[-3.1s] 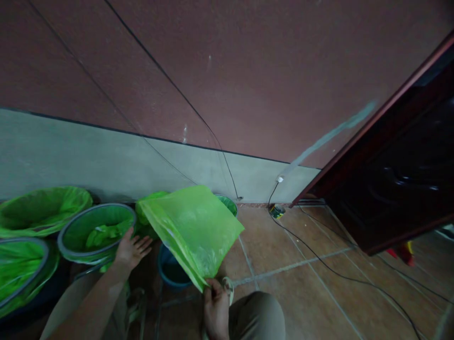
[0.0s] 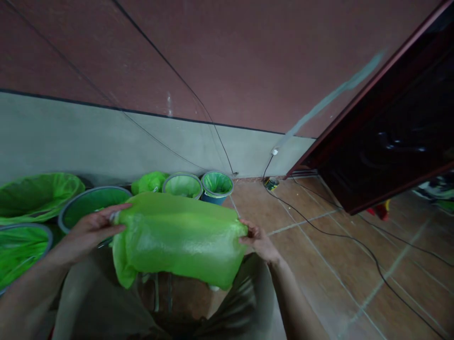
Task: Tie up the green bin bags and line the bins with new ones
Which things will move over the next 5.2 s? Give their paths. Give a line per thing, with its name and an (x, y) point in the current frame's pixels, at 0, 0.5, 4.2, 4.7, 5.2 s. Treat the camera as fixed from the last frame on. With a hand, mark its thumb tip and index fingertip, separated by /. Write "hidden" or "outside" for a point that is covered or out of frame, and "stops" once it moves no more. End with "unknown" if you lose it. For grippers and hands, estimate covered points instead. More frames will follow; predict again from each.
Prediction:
green bin bag: (179, 239) (180, 218) (189, 234) (192, 228) (191, 228)
left hand: (129, 227)/(132, 206) (125, 223)/(124, 220) (190, 232)/(192, 230) (177, 224)/(181, 223) (177, 212)/(182, 204)
right hand: (239, 241)/(238, 222) (239, 233)/(238, 233) (196, 233)/(194, 231) (199, 226)/(198, 228) (192, 224)/(194, 227)

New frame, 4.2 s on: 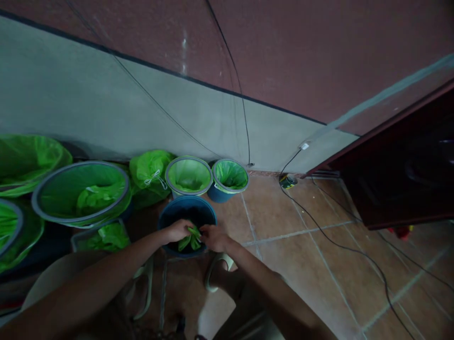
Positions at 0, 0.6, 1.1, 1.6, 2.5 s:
green bin bag: (191, 238) (195, 229) (194, 229) (182, 222) (189, 231)
left hand: (192, 235)/(195, 232) (177, 222)/(183, 221) (179, 208)/(186, 199) (195, 214)/(192, 221) (162, 211)/(162, 213)
right hand: (200, 239)/(198, 235) (204, 229)/(203, 230) (196, 225)/(198, 229) (185, 227)/(188, 220) (221, 208)/(220, 210)

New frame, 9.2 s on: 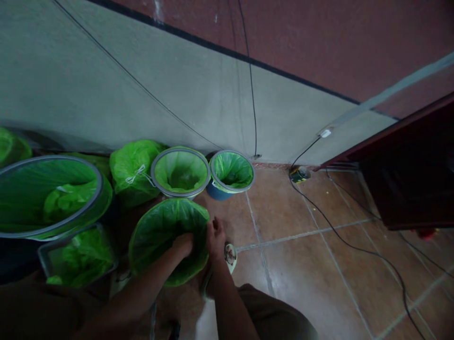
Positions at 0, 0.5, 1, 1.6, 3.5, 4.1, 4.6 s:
green bin bag: (169, 240) (171, 243) (161, 251) (165, 245) (169, 243) (170, 244) (173, 240)
dark blue round bin: (170, 244) (172, 246) (162, 254) (166, 248) (170, 245) (170, 246) (174, 242)
left hand: (196, 240)/(194, 240) (190, 214)/(186, 217) (187, 235)/(184, 237) (175, 219)/(174, 220) (184, 221)/(183, 226) (180, 202)/(183, 204) (169, 206)/(173, 197)
right hand: (211, 222)/(213, 216) (194, 206)/(191, 204) (205, 218)/(203, 216) (201, 222)/(201, 217) (198, 217)/(201, 207) (192, 207)/(189, 201) (203, 215)/(202, 209)

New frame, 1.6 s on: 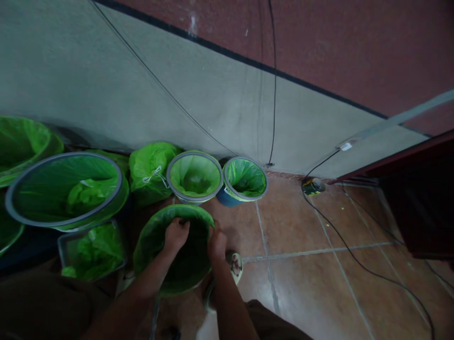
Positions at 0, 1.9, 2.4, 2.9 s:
green bin bag: (175, 247) (179, 246) (179, 247) (183, 243)
left hand: (186, 222)/(184, 222) (194, 225)/(193, 229) (193, 206)/(195, 207) (182, 209)/(186, 199)
right hand: (211, 228)/(212, 222) (208, 222)/(211, 212) (203, 211)/(200, 205) (213, 220)/(213, 214)

